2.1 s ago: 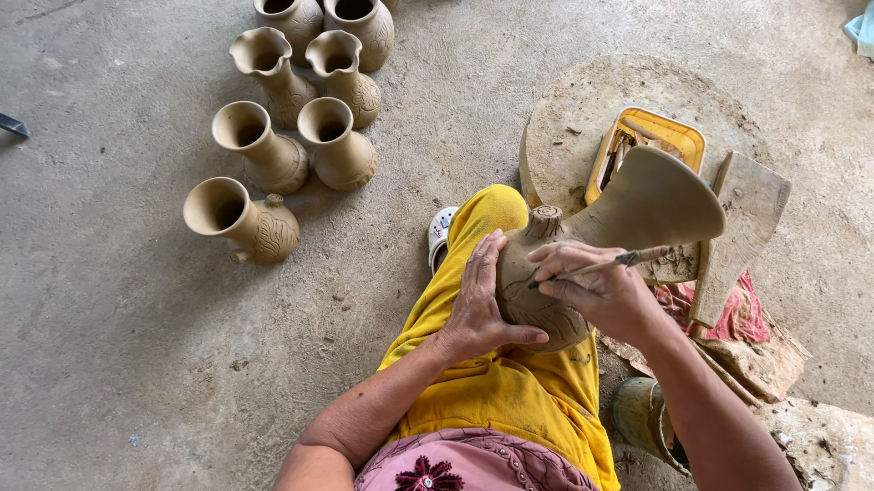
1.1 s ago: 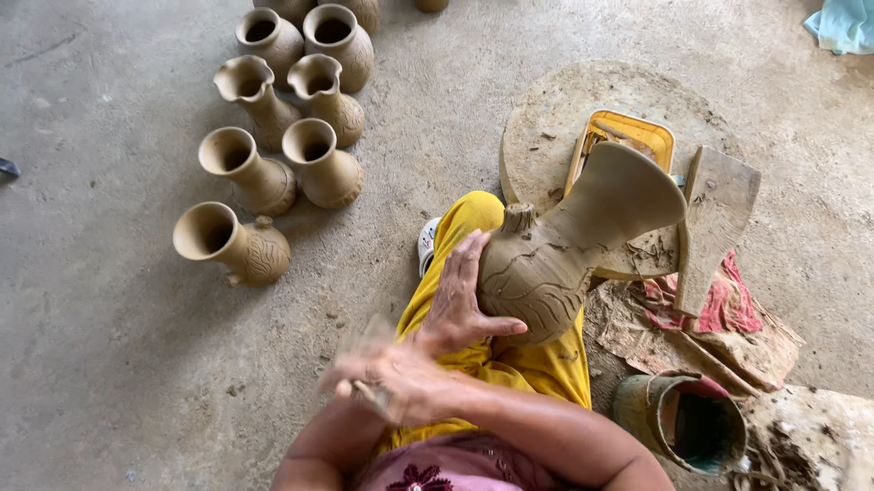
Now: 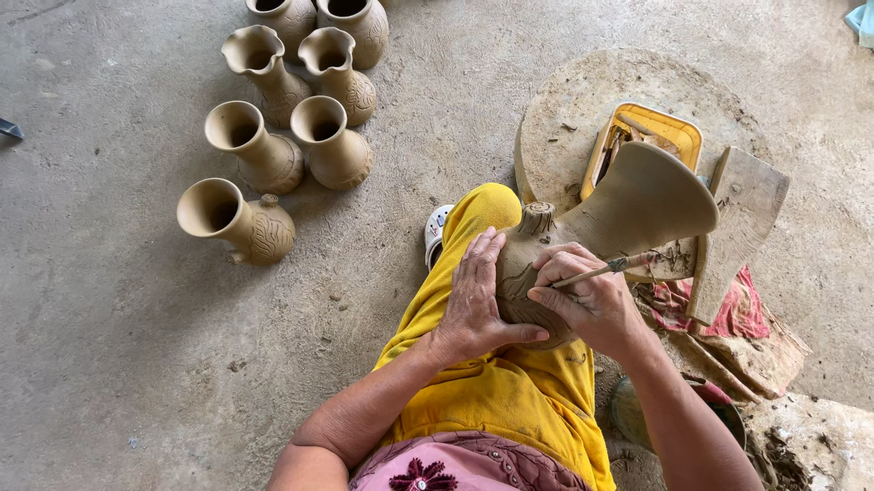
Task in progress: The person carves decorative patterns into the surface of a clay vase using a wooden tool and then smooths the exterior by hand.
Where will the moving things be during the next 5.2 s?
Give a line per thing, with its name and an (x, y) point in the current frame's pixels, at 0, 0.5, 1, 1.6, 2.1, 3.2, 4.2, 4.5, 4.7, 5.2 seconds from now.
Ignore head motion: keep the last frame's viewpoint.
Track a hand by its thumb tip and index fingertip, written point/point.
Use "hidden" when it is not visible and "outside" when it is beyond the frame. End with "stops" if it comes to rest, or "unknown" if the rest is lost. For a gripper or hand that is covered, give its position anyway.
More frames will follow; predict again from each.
thin wooden carving tool: (598, 271) (615, 232) (620, 261) (625, 238) (650, 263) (660, 277) (671, 286) (680, 278) (682, 278) (682, 296)
right hand: (532, 296)/(544, 285) (546, 270)/(552, 265) (551, 289)/(559, 280) (564, 267)/(566, 262) (574, 287)/(578, 285) (584, 292)/(590, 286) (603, 292)/(607, 287) (606, 280)/(615, 275) (612, 273)/(621, 267) (610, 294)/(618, 288)

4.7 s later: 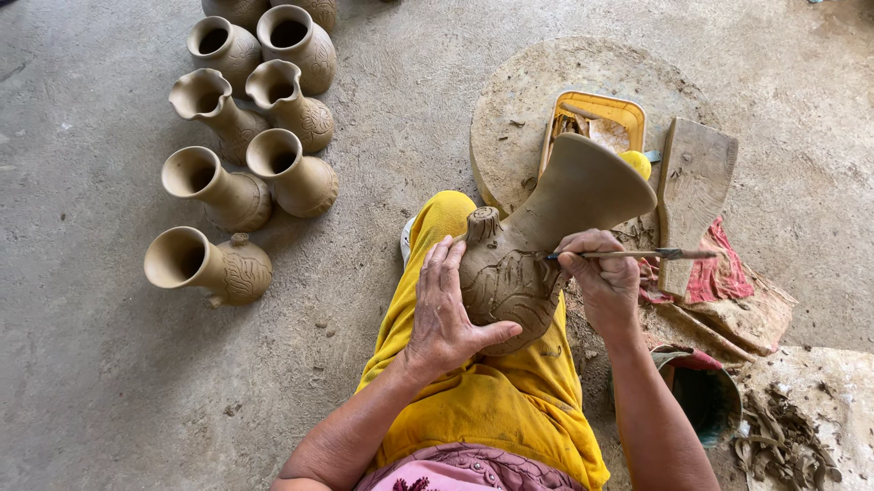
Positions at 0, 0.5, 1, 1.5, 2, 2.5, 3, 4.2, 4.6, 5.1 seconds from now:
large carved clay vase with flared neck: (544, 239) (544, 240) (541, 242) (539, 248) (522, 246) (523, 245) (524, 246) (525, 245) (522, 248) (518, 248)
thin wooden carving tool: (631, 254) (633, 272) (676, 270) (760, 254) (617, 266) (600, 278) (604, 271) (575, 341) (697, 316) (601, 253)
left hand: (517, 330)/(457, 239) (516, 331)/(457, 240) (512, 331)/(455, 241) (504, 333)/(453, 242) (488, 337)/(437, 249) (490, 338)/(437, 250) (490, 339)/(437, 251) (532, 335)/(524, 301) (511, 312)/(499, 283) (524, 327)/(498, 267)
right hand: (565, 259)/(573, 252) (566, 280)/(572, 273) (624, 263)/(621, 260) (699, 242)/(684, 240) (552, 290)/(555, 281) (529, 292)/(538, 286) (531, 284)/(541, 279) (549, 320)/(551, 316) (633, 284)/(615, 275) (548, 273)/(545, 275)

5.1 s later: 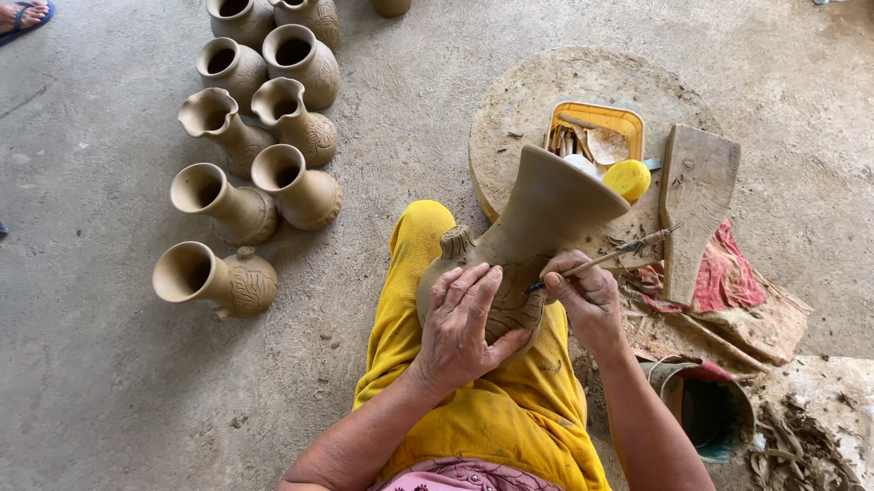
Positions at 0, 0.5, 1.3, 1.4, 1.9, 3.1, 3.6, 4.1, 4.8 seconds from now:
thin wooden carving tool: (601, 258) (593, 256) (627, 255) (623, 259) (628, 256) (633, 265) (646, 271) (612, 345) (619, 283)
left hand: (524, 330)/(496, 270) (524, 328)/(496, 270) (523, 325)/(497, 269) (523, 325)/(497, 268) (523, 324)/(499, 268) (518, 322)/(495, 264) (517, 321)/(493, 263) (486, 304)/(483, 298) (529, 349)/(531, 324)
right hand: (548, 278)/(546, 279) (541, 276)/(544, 278) (569, 260)/(567, 256) (572, 264)/(569, 261) (577, 258)/(574, 254) (589, 265)/(588, 258) (616, 262)/(611, 255) (568, 316)/(558, 304) (615, 255)/(585, 237)

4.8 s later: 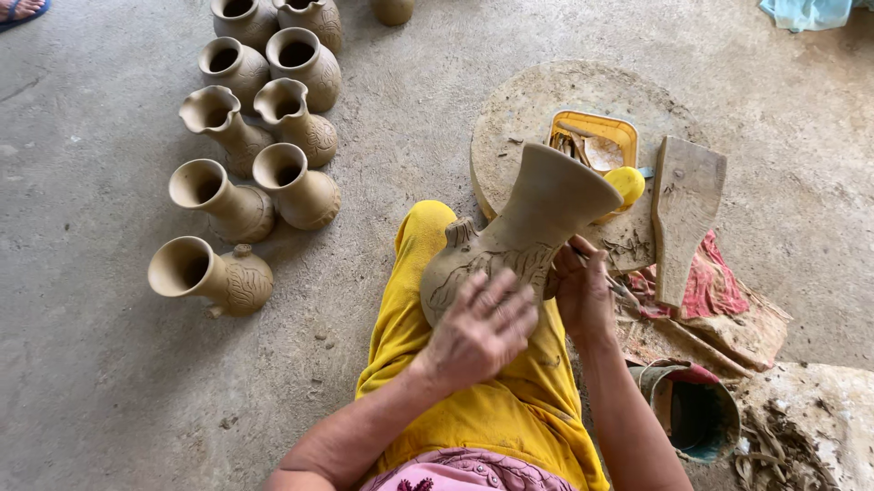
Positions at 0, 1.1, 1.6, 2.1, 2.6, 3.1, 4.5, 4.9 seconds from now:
large carved clay vase with flared neck: (512, 244) (543, 178) (544, 177) (529, 185) (533, 187) (530, 186) (511, 184) (513, 181)
thin wooden carving tool: (609, 281) (633, 196) (623, 197) (557, 289) (491, 347) (593, 224) (569, 292) (502, 312)
left hand: (524, 344)/(527, 318) (441, 232)/(443, 192) (537, 184)/(494, 83) (583, 147)/(564, 111) (573, 150)/(562, 120) (538, 158)/(542, 120) (534, 154)/(539, 107) (536, 152)/(538, 105)
right hand: (606, 254)/(577, 237) (573, 185)/(594, 140) (571, 187)/(589, 144) (541, 250)/(534, 241) (476, 307)/(472, 304) (582, 207)/(580, 185) (539, 249)/(541, 246) (483, 302)/(478, 284)

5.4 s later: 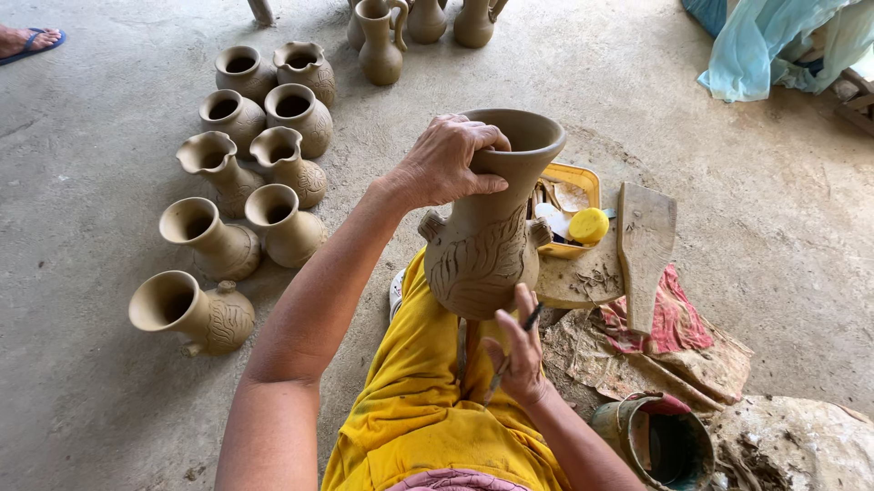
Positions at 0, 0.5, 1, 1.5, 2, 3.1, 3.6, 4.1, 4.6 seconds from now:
thin wooden carving tool: (512, 355) (557, 301) (544, 297) (540, 298) (545, 297) (577, 265) stops
left hand: (504, 192)/(507, 154) (505, 197)/(507, 162) (438, 202)/(431, 191) (426, 256)/(434, 238) (509, 318)/(504, 319) (533, 173)/(502, 146) (393, 220)/(399, 208) (406, 229)/(436, 224) (523, 211)/(421, 159)
right hand: (498, 325)/(507, 300) (546, 271)/(540, 255) (531, 274)/(538, 250) (530, 274)/(535, 251) (534, 271)/(539, 250) (601, 259)/(627, 233) (534, 261)/(534, 245) (543, 258)/(534, 241) (534, 262)/(528, 243)

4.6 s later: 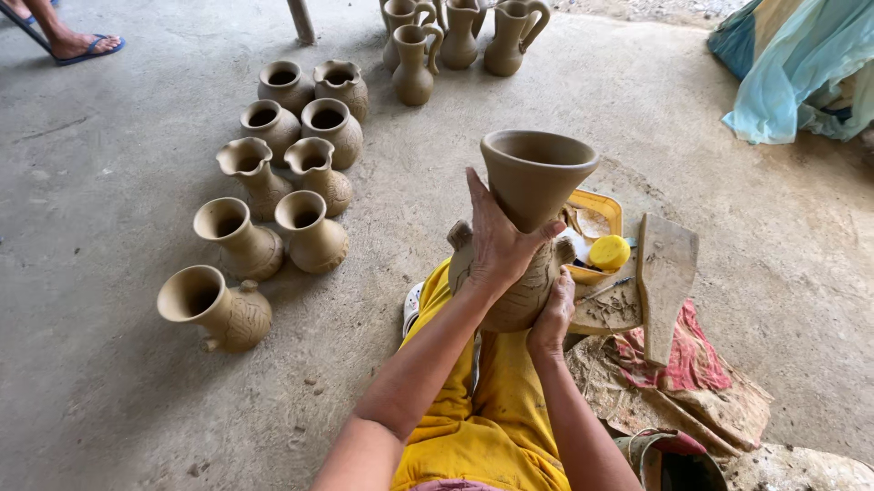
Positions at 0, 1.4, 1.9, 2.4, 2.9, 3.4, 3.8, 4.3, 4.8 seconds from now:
left hand: (562, 227)/(464, 170) (562, 229)/(485, 159) stops
right hand: (565, 280)/(560, 261) (608, 244)/(598, 182) (557, 71)/(483, 112) (554, 85)/(496, 122) (715, 102)/(600, 123) (514, 94)/(465, 120) (589, 107)/(534, 128) (664, 116)/(590, 128) (703, 138)/(634, 125)

